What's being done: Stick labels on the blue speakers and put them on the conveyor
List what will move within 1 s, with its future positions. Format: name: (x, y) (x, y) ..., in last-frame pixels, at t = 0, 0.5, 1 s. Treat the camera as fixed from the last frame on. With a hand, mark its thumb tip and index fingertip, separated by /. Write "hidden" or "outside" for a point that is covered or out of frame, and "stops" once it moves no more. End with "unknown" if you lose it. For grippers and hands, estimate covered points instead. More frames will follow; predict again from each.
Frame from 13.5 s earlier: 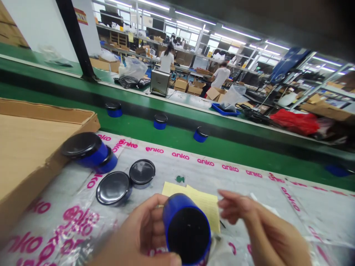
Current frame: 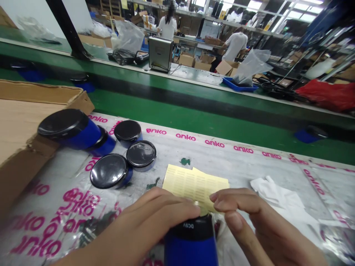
left hand: outside/(214, 218) outside/(204, 208) outside/(214, 217)

